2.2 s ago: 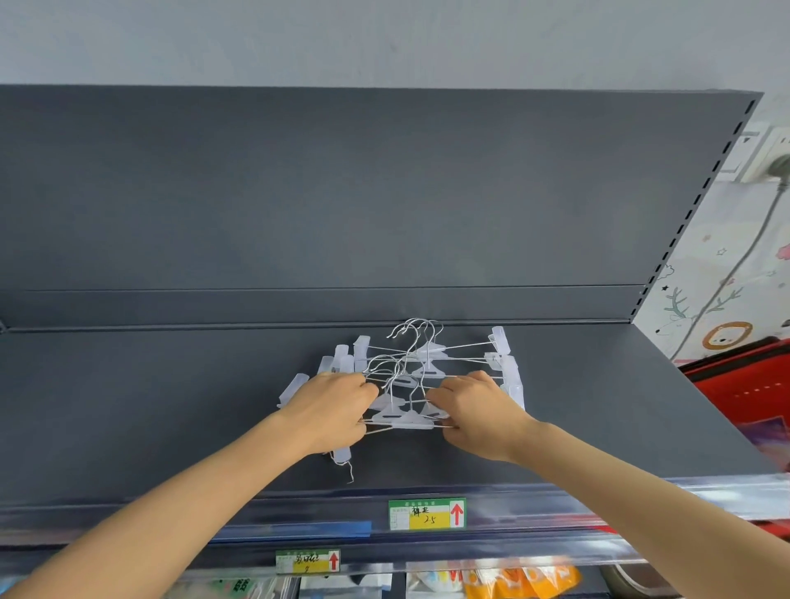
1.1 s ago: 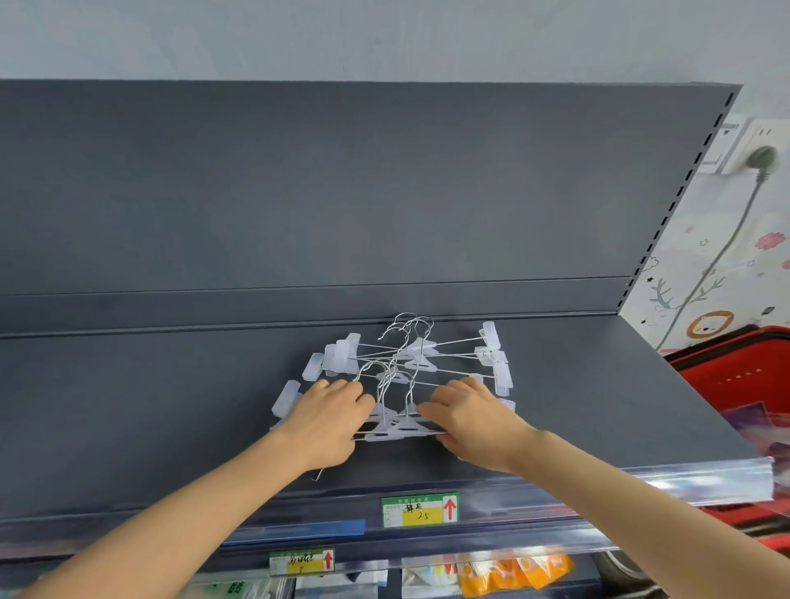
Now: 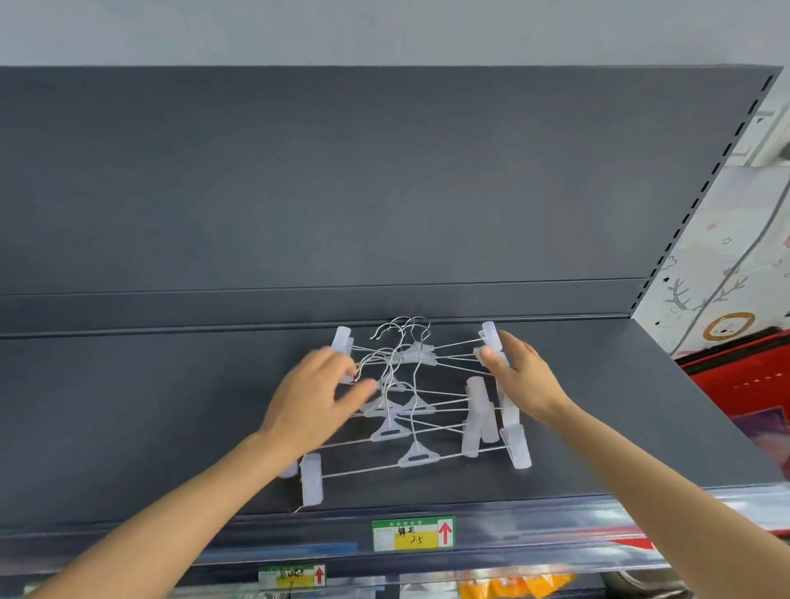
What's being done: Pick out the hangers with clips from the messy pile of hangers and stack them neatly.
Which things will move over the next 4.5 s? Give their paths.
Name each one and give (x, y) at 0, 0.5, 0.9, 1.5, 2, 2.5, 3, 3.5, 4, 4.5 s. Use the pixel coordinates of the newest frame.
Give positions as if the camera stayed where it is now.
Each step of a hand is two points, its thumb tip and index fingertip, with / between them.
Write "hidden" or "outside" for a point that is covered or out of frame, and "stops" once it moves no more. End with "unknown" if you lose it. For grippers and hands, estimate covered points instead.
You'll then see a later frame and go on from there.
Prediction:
white clip hanger: (418, 353) (418, 353) (409, 354) (412, 352) (413, 351) (416, 349) (405, 344) (410, 338) (405, 351) (406, 373)
left hand: (374, 385)/(354, 377) (337, 351)/(325, 331) (328, 337)/(324, 353) (321, 327)/(330, 325) (352, 340)/(343, 353) (414, 374)/(388, 386) (407, 370)/(383, 381) (373, 356)/(376, 376) (394, 365)/(388, 362) (388, 364)/(386, 366)
right hand: (481, 348)/(496, 333) (477, 346)/(483, 349) (456, 359)/(451, 360) (435, 361)/(434, 362) (434, 356)/(432, 354) (433, 352)/(432, 345) (425, 346)/(418, 350) (430, 338)/(425, 342) (424, 352)/(418, 354) (421, 384)/(416, 383)

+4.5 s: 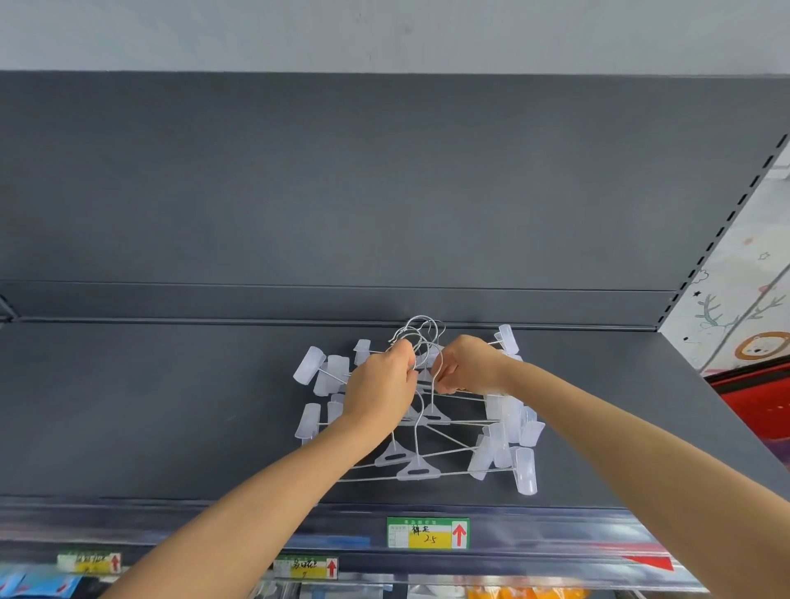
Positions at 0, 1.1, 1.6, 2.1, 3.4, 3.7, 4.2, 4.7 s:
white clip hanger: (418, 469) (418, 469) (414, 486) (408, 477) (434, 473) stops
white clip hanger: (394, 455) (394, 455) (383, 469) (383, 472) (409, 457) stops
white clip hanger: hidden hidden (437, 358) (437, 358) (440, 354) (440, 356) (440, 354) (439, 319)
left hand: (409, 364)/(406, 366) (412, 366)/(405, 363) (409, 456)/(396, 381) (368, 443)/(357, 382) (356, 337)/(373, 335) (379, 341)/(386, 331) (384, 352)/(372, 349) (377, 323)/(362, 309)
right hand: (441, 386)/(435, 384) (441, 373)/(435, 372) (428, 468)/(427, 402) (423, 467)/(428, 405) (466, 348)/(469, 358) (472, 353)/(462, 359) (463, 352)/(453, 355) (459, 341)/(452, 342)

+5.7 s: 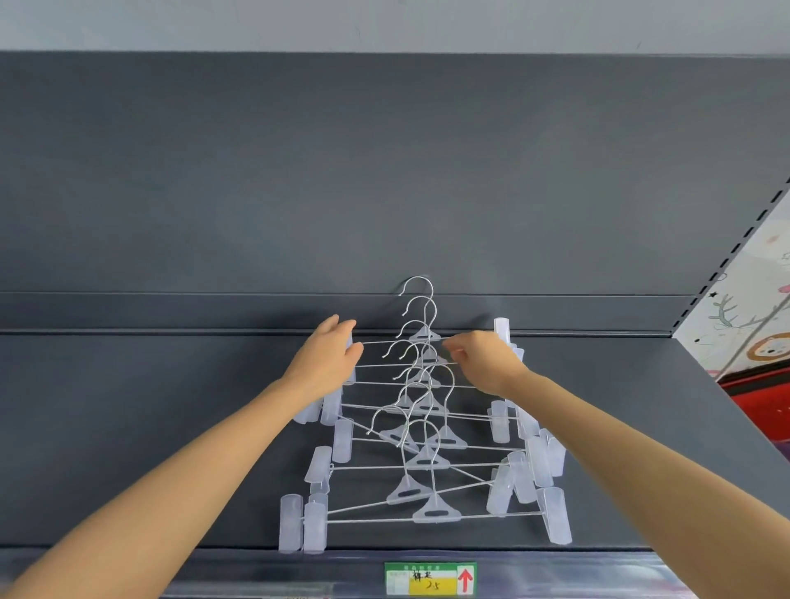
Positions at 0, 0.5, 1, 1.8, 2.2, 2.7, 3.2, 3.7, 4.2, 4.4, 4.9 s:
left hand: (354, 341)/(349, 318) (312, 390)/(322, 381) (305, 406)/(315, 398) (308, 393)/(316, 389) (329, 409)/(325, 388) (326, 403)/(329, 377) (301, 401)/(312, 394) (297, 422)/(307, 412) (293, 416)/(310, 407) (302, 413)/(312, 396) (319, 405)/(324, 396)
right hand: (473, 357)/(470, 366) (509, 385)/(497, 388) (449, 433)/(447, 441) (445, 445)/(448, 450) (446, 450)/(447, 456) (378, 392)/(380, 403) (372, 382)/(377, 394) (375, 384)/(375, 390) (434, 427)/(467, 445) (437, 432)/(456, 447) (447, 423)/(446, 442)

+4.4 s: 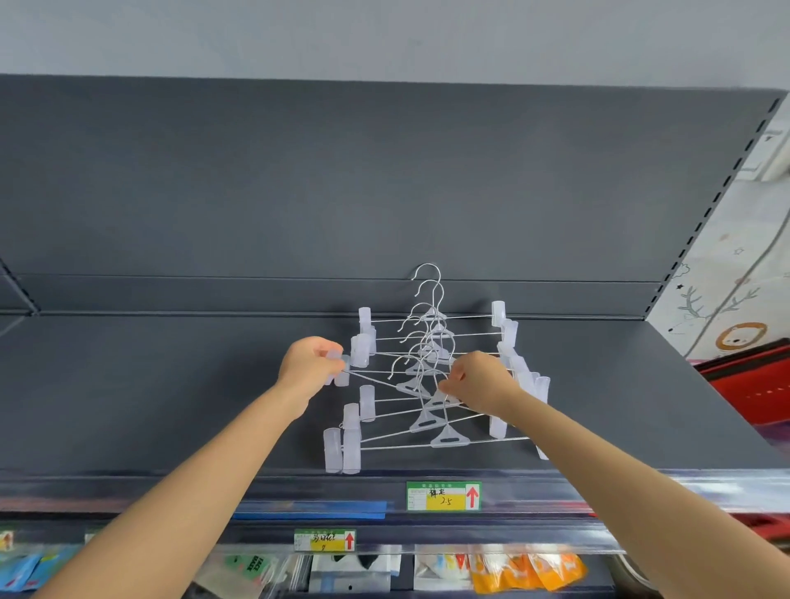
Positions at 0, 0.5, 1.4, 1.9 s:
left hand: (334, 369)/(341, 356) (348, 363)/(351, 357) (357, 374)/(327, 349) (349, 352)/(329, 340)
right hand: (447, 384)/(462, 394) (455, 376)/(455, 389) (540, 394)/(536, 397) (530, 363)/(543, 388)

